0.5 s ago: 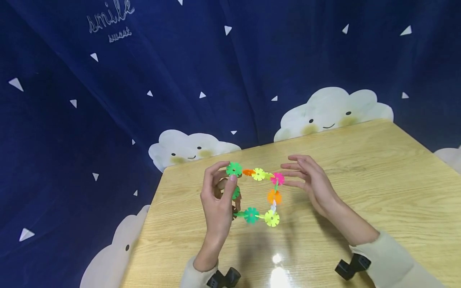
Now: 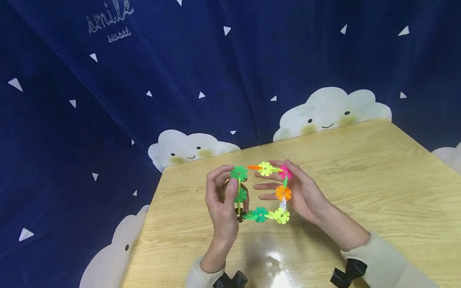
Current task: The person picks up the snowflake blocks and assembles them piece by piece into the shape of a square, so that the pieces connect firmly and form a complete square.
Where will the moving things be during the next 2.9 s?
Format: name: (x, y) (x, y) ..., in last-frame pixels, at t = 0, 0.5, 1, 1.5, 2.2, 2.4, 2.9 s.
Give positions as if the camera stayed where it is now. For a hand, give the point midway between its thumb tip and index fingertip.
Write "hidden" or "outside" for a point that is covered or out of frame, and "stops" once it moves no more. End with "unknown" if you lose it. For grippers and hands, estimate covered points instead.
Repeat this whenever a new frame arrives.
colorful snowflake block square: (262, 193) (270, 193) (274, 197) (274, 198) (275, 201) (278, 202) (270, 186)
left hand: (237, 174) (242, 172) (246, 172) (248, 174) (248, 178) (251, 179) (245, 167)
right hand: (278, 162) (278, 167) (280, 176) (275, 178) (275, 183) (276, 184) (290, 175)

